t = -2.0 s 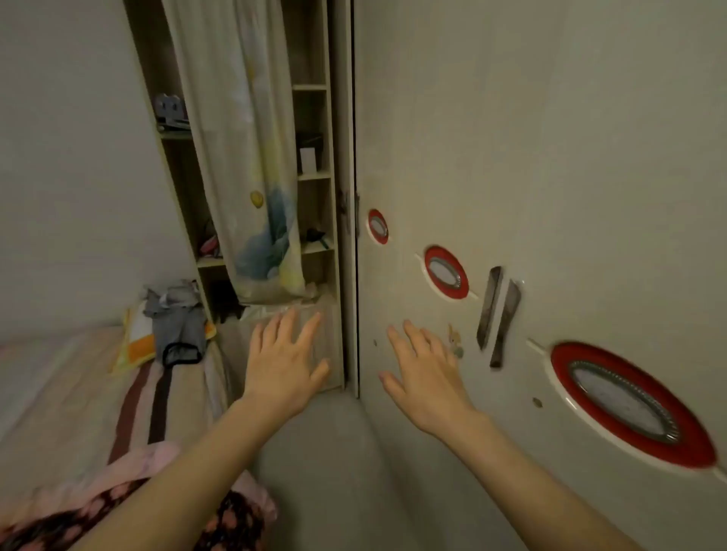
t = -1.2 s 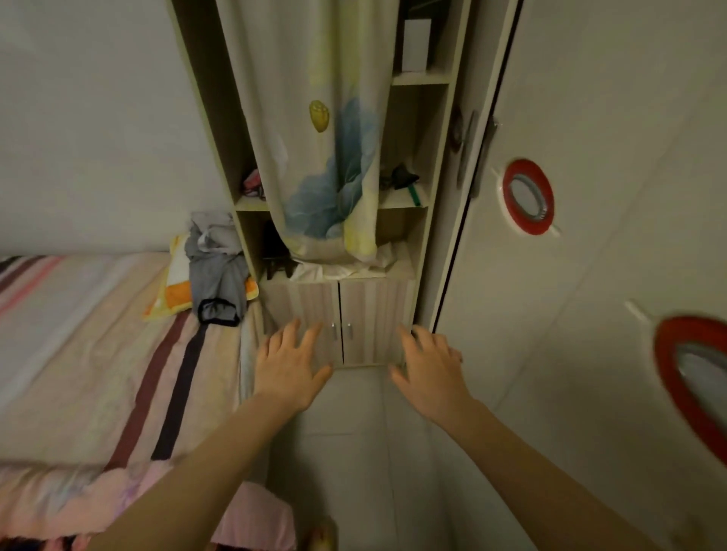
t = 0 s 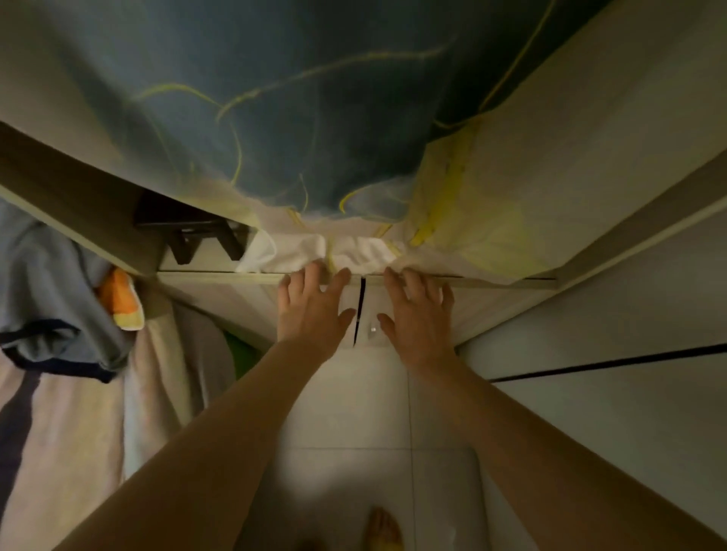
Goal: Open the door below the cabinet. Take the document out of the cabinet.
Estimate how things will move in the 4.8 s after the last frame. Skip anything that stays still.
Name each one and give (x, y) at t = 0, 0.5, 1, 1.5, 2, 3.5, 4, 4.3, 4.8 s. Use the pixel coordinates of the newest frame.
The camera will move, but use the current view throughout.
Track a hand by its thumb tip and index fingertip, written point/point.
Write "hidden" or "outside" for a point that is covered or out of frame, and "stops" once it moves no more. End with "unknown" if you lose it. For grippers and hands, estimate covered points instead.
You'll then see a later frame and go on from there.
light wood cabinet door: (267, 309) (253, 336) (221, 371) stops
light wood cabinet door: (457, 309) (463, 347) (490, 382) (530, 372) (530, 372) (530, 372) (530, 372) (530, 372) hidden
stapled white paper document: hidden (388, 301) (388, 301) (388, 301) (384, 286) (376, 354) (423, 451) (482, 543) hidden
left hand: (355, 303)/(344, 262) (343, 381)/(327, 363) (257, 499)/(242, 453) (323, 408)/(316, 366) (350, 330)/(344, 299) (356, 390)/(337, 363) (322, 461)/(315, 422) outside/(372, 484) outside
right hand: (379, 327)/(391, 279) (393, 404)/(413, 376) (521, 507)/(502, 457) (450, 424)/(451, 381) (391, 324)/(399, 296) (391, 382)/(409, 356) (472, 471)/(473, 421) (566, 540)/(554, 462) unknown

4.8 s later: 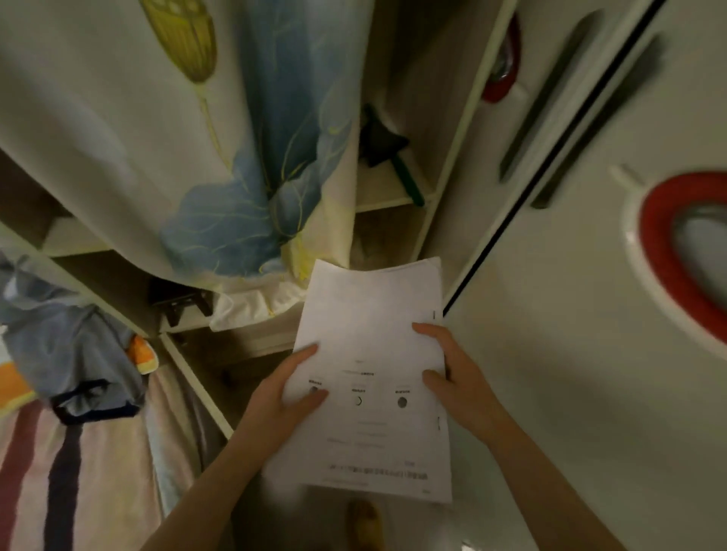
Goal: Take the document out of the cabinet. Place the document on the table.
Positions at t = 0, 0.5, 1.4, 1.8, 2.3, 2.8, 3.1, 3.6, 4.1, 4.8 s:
stapled white paper document: (369, 378) outside hidden hidden hidden hidden hidden hidden hidden hidden
left hand: (324, 386)/(318, 341) (369, 531)/(369, 436) unknown
right hand: (425, 371)/(413, 327) outside unknown

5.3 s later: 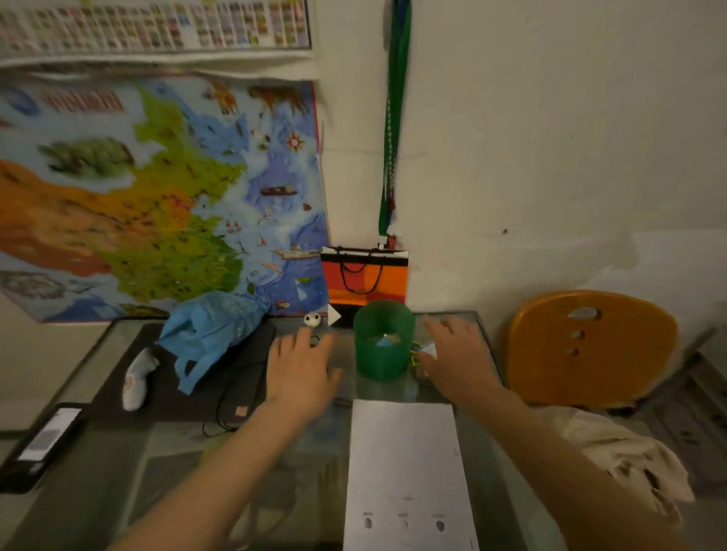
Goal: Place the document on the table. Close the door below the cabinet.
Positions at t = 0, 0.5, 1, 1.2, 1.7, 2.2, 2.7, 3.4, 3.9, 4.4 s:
left hand: (341, 368)/(332, 332) outside unknown
right hand: (414, 348)/(424, 317) (34, 212)/(6, 126) unknown

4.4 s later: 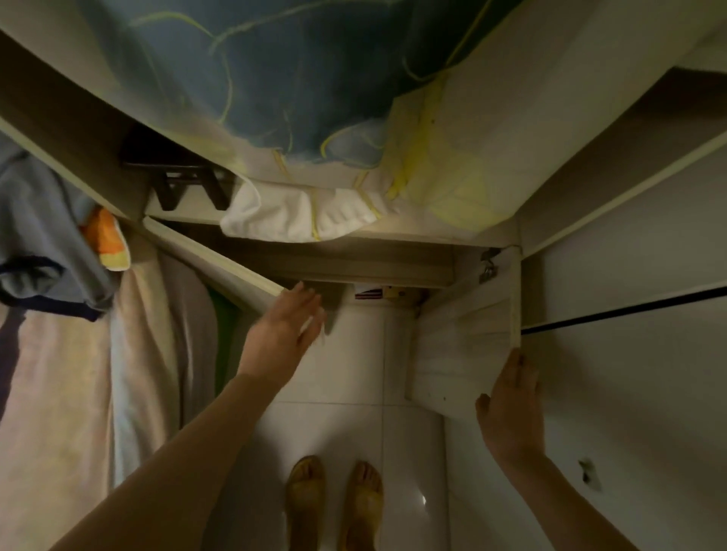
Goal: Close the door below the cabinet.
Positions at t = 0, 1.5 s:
light wood cabinet door: (239, 282) (250, 264)
light wood cabinet door: (468, 335) (421, 275)
left hand: (319, 316)/(317, 301) (301, 274)/(298, 224)
right hand: (483, 393)/(522, 349) (397, 280)/(409, 229)

